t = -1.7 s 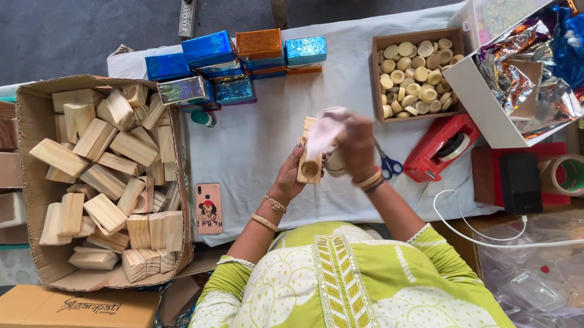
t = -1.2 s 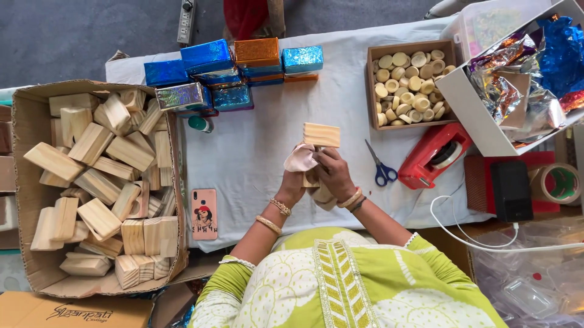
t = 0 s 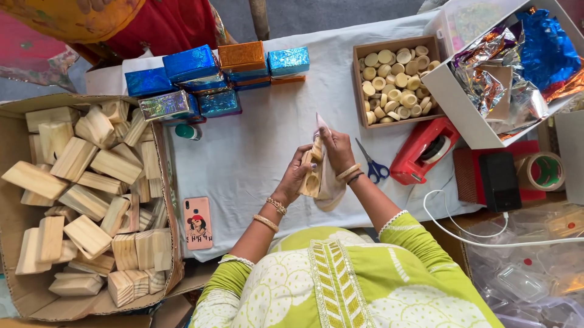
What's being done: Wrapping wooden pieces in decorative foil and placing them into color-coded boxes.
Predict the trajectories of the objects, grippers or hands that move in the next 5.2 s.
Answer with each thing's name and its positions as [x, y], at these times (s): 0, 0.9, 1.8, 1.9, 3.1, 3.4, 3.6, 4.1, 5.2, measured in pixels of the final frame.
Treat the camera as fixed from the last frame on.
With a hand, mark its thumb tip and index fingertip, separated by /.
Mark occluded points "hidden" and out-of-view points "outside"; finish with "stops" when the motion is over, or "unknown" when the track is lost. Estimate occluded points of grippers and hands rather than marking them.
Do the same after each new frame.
small wooden box with swivel lid: [312, 167] [292, 147] [286, 139] stops
pale pink cloth: [329, 173] [334, 171] [344, 177] [344, 177] [332, 162] [349, 156] [347, 159] [338, 162] [337, 182]
small round wooden cup: hidden hidden hidden hidden hidden [320, 167] [320, 168] [332, 174] hidden
left hand: [313, 165]/[315, 147] [297, 150]/[295, 142] [399, 114]/[410, 109] [398, 114]/[404, 112] [323, 172]/[324, 166] [319, 169]/[317, 159] [320, 169]/[319, 160] [339, 182]/[336, 170] [306, 171]/[306, 162]
right hand: [322, 128]/[320, 140] [352, 170]/[350, 158] [346, 191]/[352, 171] [346, 191]/[353, 171] [328, 182]/[337, 165] [361, 163]/[363, 156] [328, 177]/[328, 164] [344, 162]/[338, 152] [349, 176]/[353, 174]

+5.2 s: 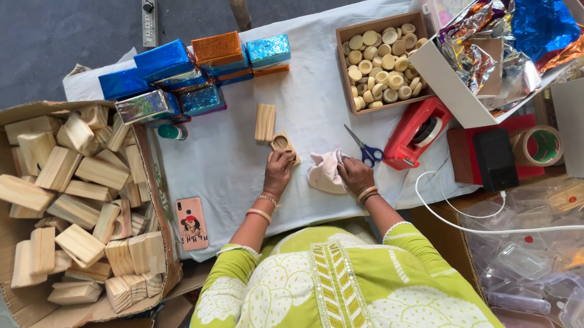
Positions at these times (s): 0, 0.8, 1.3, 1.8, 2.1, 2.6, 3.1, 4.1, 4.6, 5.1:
small wooden box with swivel lid: [274, 135] [274, 135] [274, 135] [274, 135] [274, 135] [274, 135] [274, 135] [274, 135] [274, 135] [274, 148]
pale pink cloth: [328, 171] [330, 170] [330, 170] [330, 170] [330, 170] [331, 168] [323, 167] [319, 180] [328, 173] [344, 166]
small round wooden cup: hidden hidden hidden hidden hidden [308, 152] [299, 153] [280, 154] stops
left hand: [294, 162]/[293, 154] [302, 143]/[304, 137] [355, 70]/[359, 65] [363, 57]/[371, 47] [361, 67]/[367, 62] [311, 151]/[311, 144] [304, 182]/[302, 169] [287, 162]/[278, 146] [273, 150]/[252, 133] [273, 145]/[256, 126]
right hand: [338, 164]/[342, 162] [341, 164]/[347, 164] [342, 164]/[347, 163] [343, 163]/[348, 162] [344, 163]/[348, 161] [342, 163]/[347, 159] [304, 186]/[298, 175] [332, 175]/[336, 165] [344, 184]/[339, 165] [277, 190]/[291, 155]

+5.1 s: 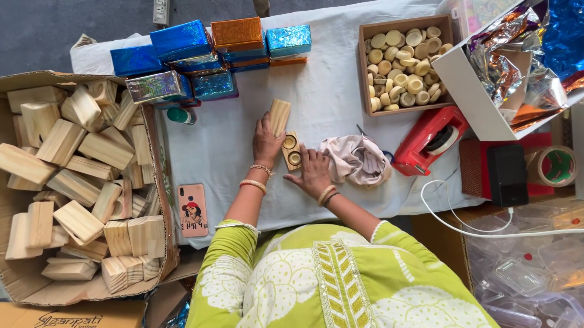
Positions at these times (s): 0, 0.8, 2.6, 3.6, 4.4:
small wooden box with swivel lid: [286, 135] [295, 147] [287, 150] stops
left hand: [285, 133]/[269, 111] [290, 159]/[287, 138] [282, 160]/[273, 142] [285, 154]/[277, 136] [472, 69]/[485, 64]
right hand: [286, 177]/[302, 144] [336, 178]/[333, 139] outside [475, 79]/[469, 71] [469, 89]/[514, 51]

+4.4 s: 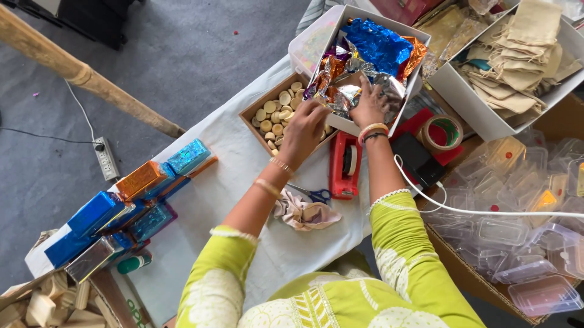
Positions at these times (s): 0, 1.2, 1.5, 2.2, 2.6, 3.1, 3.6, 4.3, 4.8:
light blue and silver foil sheet: hidden hidden [347, 96] [338, 97] [313, 128] [287, 208] [238, 258] [235, 261] [225, 262]
left hand: [323, 117]/[327, 111] [341, 92]/[340, 86] [337, 90]/[335, 85] [322, 96]/[316, 91] [270, 135]/[265, 133] [247, 211]/[247, 205] [224, 243]/[218, 247] [226, 272]/[223, 271] [233, 271]/[218, 261]
right hand: [353, 113]/[365, 75] [361, 87]/[369, 81] [353, 89]/[361, 83] [346, 109]/[365, 76] [351, 97]/[369, 77] [320, 163]/[309, 162] [266, 251]/[262, 221] [254, 246]/[250, 242] [253, 241]/[241, 245]

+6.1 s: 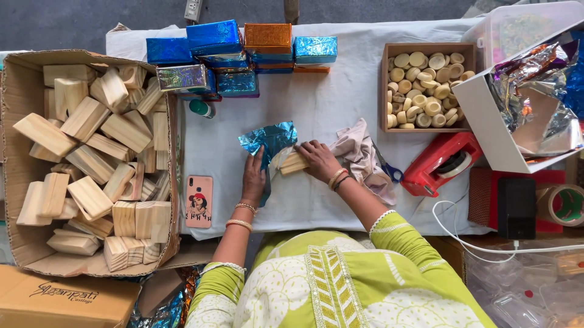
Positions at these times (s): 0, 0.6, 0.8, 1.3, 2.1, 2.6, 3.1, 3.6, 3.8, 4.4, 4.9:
small wooden box with swivel lid: [295, 161] [355, 128] [339, 119] [314, 130] [318, 140] [315, 134] [316, 133] [318, 128] stops
light blue and silver foil sheet: [268, 150] [296, 153] [310, 154] [310, 135] [313, 133] [313, 133] [313, 131] [314, 123] [316, 121] [317, 116] [314, 115]
left hand: [263, 171]/[262, 144] [275, 160]/[291, 137] [288, 155]/[308, 134] [298, 148]/[299, 118] [305, 156]/[307, 129] [301, 149]/[296, 123] [284, 152]/[288, 135] [298, 164]/[301, 149] [304, 157]/[302, 152] [306, 134]/[308, 123] [305, 119]/[300, 118]
right hand: [305, 171]/[296, 147] [341, 144]/[354, 130] [347, 126]/[341, 115] [325, 141]/[321, 122] [327, 151]/[332, 121] [325, 144]/[330, 119] [326, 144]/[331, 119] [328, 151]/[330, 127] [326, 159]/[327, 139] [331, 133]/[335, 123] [331, 120]/[337, 117]

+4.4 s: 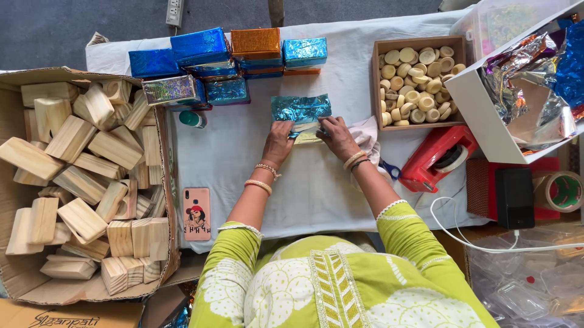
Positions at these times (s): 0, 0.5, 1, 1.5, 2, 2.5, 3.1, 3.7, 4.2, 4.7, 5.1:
light blue and silver foil sheet: [302, 118] [300, 118] [298, 115] [301, 117] [301, 119] [298, 119] [299, 126] [296, 129] [302, 134] stops
left hand: [293, 137]/[294, 126] [292, 121]/[286, 121] [296, 133]/[300, 122] [300, 144]/[301, 121] [299, 145]/[301, 122] [299, 146]/[301, 123] [299, 146]/[300, 124] [300, 147]/[295, 130] [298, 147]/[298, 124] [294, 141]/[295, 140] [292, 142]/[293, 143]
right hand: [318, 135]/[321, 124] [317, 121]/[323, 117] [318, 116]/[320, 113] [322, 118]/[323, 114] [325, 120]/[325, 113] [313, 103]/[312, 88] [310, 117]/[310, 111] [311, 134]/[314, 131] [314, 140]/[313, 134] [322, 145]/[316, 139] [325, 153]/[316, 143]

